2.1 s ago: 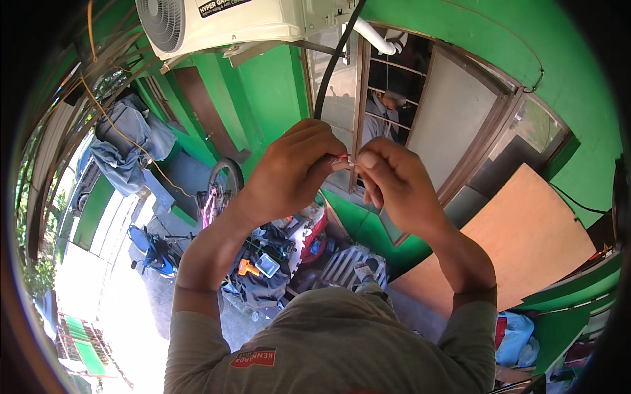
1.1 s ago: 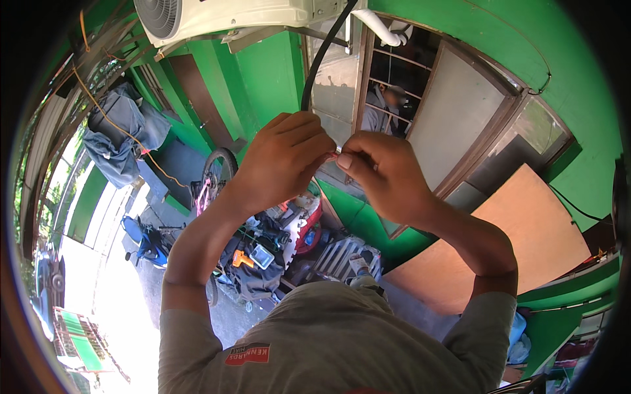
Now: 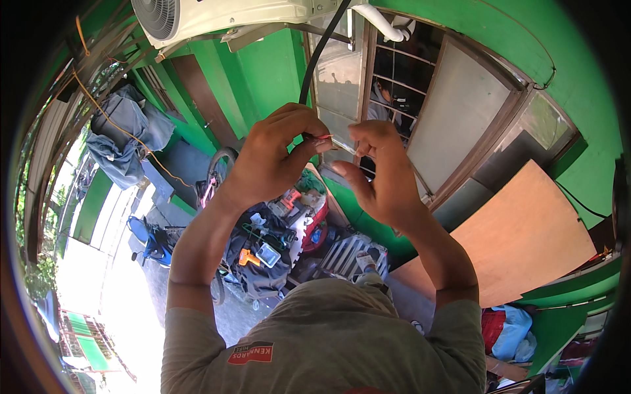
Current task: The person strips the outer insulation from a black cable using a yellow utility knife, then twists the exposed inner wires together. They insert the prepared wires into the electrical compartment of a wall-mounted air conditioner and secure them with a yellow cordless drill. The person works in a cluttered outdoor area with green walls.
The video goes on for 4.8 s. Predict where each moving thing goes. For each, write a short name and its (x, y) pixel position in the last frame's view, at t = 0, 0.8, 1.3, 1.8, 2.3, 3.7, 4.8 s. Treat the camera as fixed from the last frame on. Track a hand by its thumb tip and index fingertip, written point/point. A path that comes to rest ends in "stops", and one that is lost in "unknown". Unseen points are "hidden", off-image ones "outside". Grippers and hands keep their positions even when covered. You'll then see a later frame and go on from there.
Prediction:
black electrical cable: (309, 74) (351, 128) (363, 112) (313, 78) (316, 68) (308, 76) (312, 73)
left hand: (320, 145)/(322, 137) (335, 140)/(330, 133) (349, 114)/(347, 115) (331, 150)/(340, 138) (334, 152)/(341, 129) (322, 152)/(334, 133) (320, 153)/(331, 136)
right hand: (342, 156)/(352, 148) (354, 148)/(346, 160) (328, 151)/(348, 146) (348, 167)/(349, 163) (340, 166)/(349, 158) (339, 172)/(355, 157) (345, 166)/(348, 168)

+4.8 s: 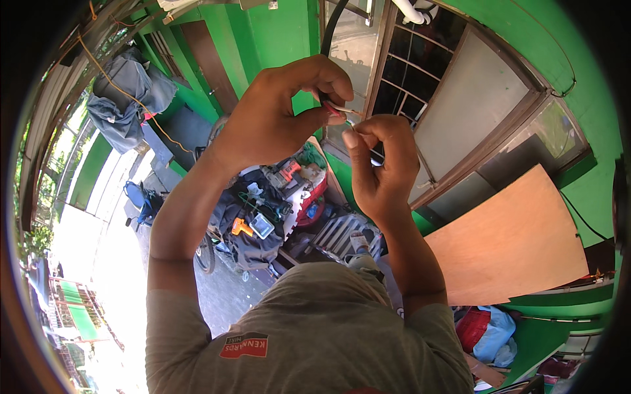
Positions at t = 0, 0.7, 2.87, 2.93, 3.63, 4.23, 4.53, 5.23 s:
black electrical cable: (327, 37) (338, 34) (338, 34) (338, 34) outside outside outside outside
yellow-orange cordless drill: (241, 227) (241, 227) (371, 234) (378, 228) (475, 43) outside hidden hidden
left hand: (329, 114)/(343, 97) (244, 192)/(242, 184) (319, 233)/(321, 216) (321, 203)/(322, 185) unknown
right hand: (354, 131)/(356, 134) (359, 242)/(358, 245) (405, 243)/(385, 206) (419, 237)/(401, 202) (541, 62)/(538, 36) unknown

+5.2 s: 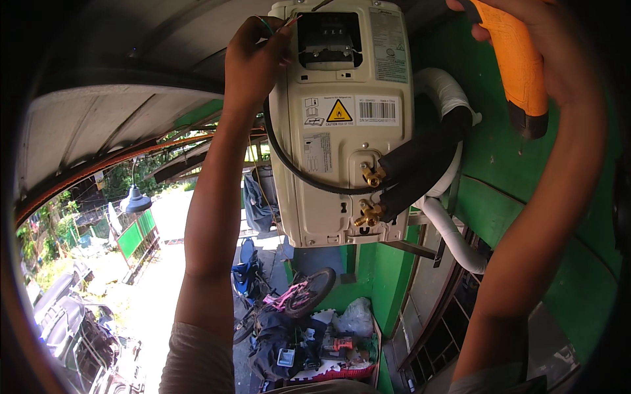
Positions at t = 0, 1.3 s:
yellow-orange cordless drill: (513, 49) outside
left hand: (286, 29)/(284, 30) (308, 40)/(296, 38)

